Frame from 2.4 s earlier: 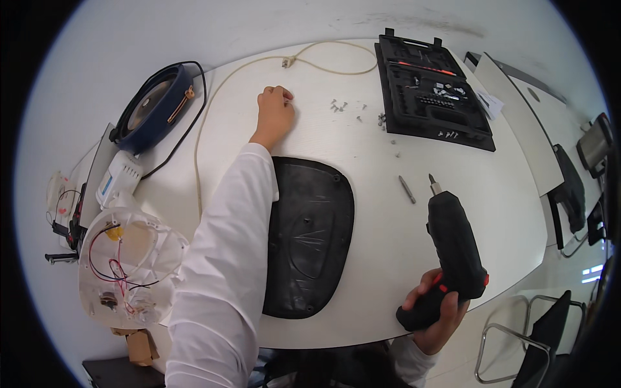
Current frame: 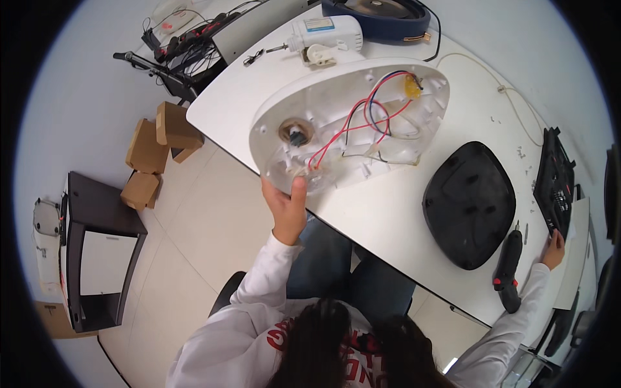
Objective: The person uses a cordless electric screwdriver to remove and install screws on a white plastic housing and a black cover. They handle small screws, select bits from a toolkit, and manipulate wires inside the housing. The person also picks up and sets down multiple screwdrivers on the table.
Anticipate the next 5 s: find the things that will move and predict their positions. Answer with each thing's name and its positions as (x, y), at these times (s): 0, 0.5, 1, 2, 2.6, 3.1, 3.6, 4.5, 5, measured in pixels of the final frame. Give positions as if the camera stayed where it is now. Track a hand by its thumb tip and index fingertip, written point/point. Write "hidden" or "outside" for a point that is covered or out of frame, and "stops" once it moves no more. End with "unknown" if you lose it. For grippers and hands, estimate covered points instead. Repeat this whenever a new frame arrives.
left hand: (300, 178)/(279, 150) (296, 176)/(290, 149) (300, 176)/(293, 147) (294, 169)/(295, 153) (297, 170)/(294, 150) (265, 160)/(266, 138) (288, 126)/(270, 111) (275, 111)/(274, 108) (243, 93)/(244, 86)
right hand: (557, 232)/(556, 231) (546, 314)/(555, 307) (457, 287)/(468, 284) (457, 312)/(469, 316) (462, 271)/(451, 263) (469, 246)/(462, 248) (477, 244)/(473, 249) (483, 251)/(483, 250) (480, 248)/(473, 242)

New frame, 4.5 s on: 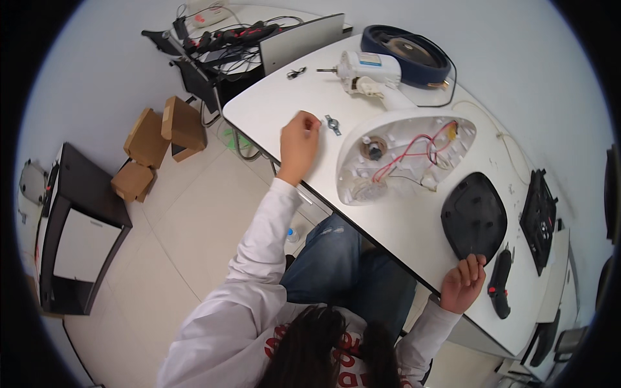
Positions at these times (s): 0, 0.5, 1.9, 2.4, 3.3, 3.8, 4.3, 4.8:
white plastic fan housing with wires: (403, 153) (403, 153) (403, 153) (403, 153) (411, 143) (407, 149) stops
small metal pin: (319, 123) hidden (388, 149) (384, 148) hidden hidden hidden hidden
left hand: (318, 125)/(317, 122) (303, 101)/(301, 95) (370, 159)/(371, 149) (365, 159)/(371, 150) (363, 160)/(368, 149) (363, 166)/(363, 150) (352, 183)/(358, 159) (354, 182)/(363, 156)
right hand: (482, 263)/(482, 262) (480, 260)/(475, 254) (388, 155)/(389, 154) (384, 153)/(387, 151) (369, 174)/(380, 151) (376, 181)/(384, 156) stops

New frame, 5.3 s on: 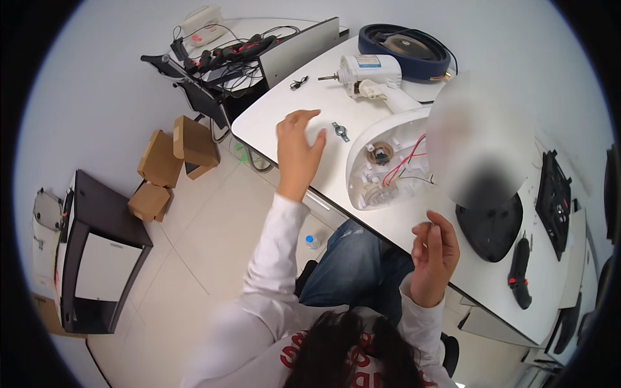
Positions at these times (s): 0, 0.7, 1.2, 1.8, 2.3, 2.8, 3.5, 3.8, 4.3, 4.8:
white plastic fan housing with wires: (400, 158) (400, 158) (400, 158) (413, 147) (412, 145) (416, 141) (421, 142) (421, 145) (416, 142) (416, 143)
small gray metal bracket: (341, 131) (285, 163) (381, 183) (377, 162) (377, 157) (375, 153) stops
small silver screw: hidden (419, 233) hidden hidden hidden hidden hidden hidden hidden (375, 183)
left hand: (321, 134)/(317, 115) (279, 156)/(295, 160) (344, 195)/(327, 174) (370, 180)/(350, 141) (374, 168)/(360, 144) (378, 161)/(363, 144) (376, 157)/(362, 145) (376, 155)/(364, 145) (369, 159)/(360, 150) (368, 158)/(358, 151)
right hand: (436, 226)/(428, 211) (408, 236)/(400, 223) (393, 189)/(398, 180) (394, 164)/(393, 161) (393, 158)/(394, 155) (386, 159)/(394, 156) (385, 155)/(391, 152) (403, 173)/(402, 155) (408, 180)/(397, 174) (379, 188)/(383, 179)

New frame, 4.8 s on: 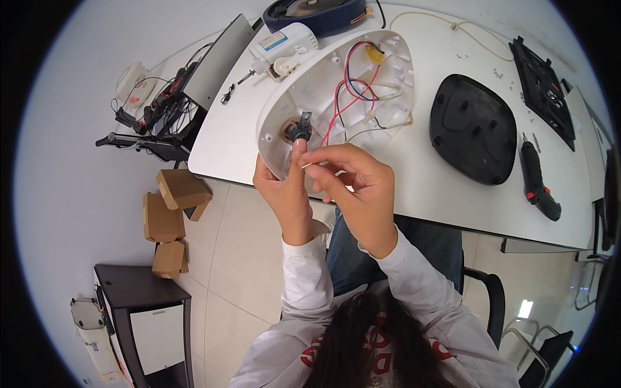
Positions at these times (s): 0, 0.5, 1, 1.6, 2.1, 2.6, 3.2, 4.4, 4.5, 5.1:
white plastic fan housing with wires: (337, 99) (334, 96) (334, 94) (333, 95) (331, 93) (332, 95) (349, 92) (348, 103) stops
small gray metal bracket: (301, 130) (300, 131) (301, 132) (305, 132) (307, 132) (305, 133) (285, 138) (286, 134) (286, 135) (292, 131)
small silver screw: (306, 166) (309, 122) (307, 119) (308, 116) (310, 117) (308, 116) hidden hidden hidden hidden
left hand: (297, 140)/(289, 137) (300, 141)/(286, 130) (302, 141)/(287, 131) (306, 141)/(289, 130) (307, 142)/(289, 131) (305, 142)/(290, 132) (292, 143)/(282, 132) (286, 143)/(271, 136) (286, 143)/(271, 136) (290, 142)/(275, 132)
right hand: (313, 169)/(313, 157) (314, 131)/(321, 124) (315, 128)/(321, 120) (316, 124)/(320, 119) (316, 124)/(322, 117) (318, 127)/(320, 119) (310, 134)/(310, 118) (461, 166)/(475, 150) (487, 164)/(502, 150) (533, 212)/(542, 178)

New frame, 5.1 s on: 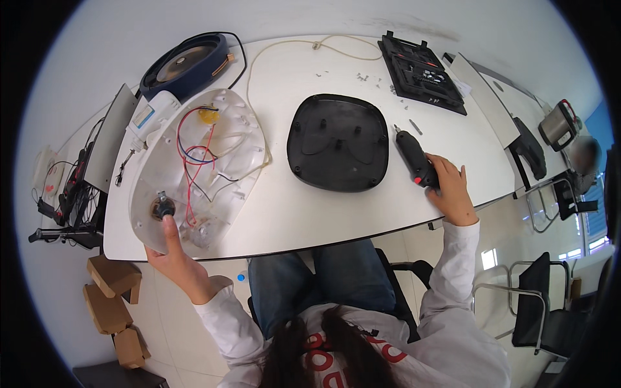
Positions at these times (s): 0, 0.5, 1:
black and red cordless screwdriver: (418, 163) (431, 166) (332, 217)
right hand: (433, 190)/(431, 156) (438, 191)/(445, 169) (338, 276)/(328, 225)

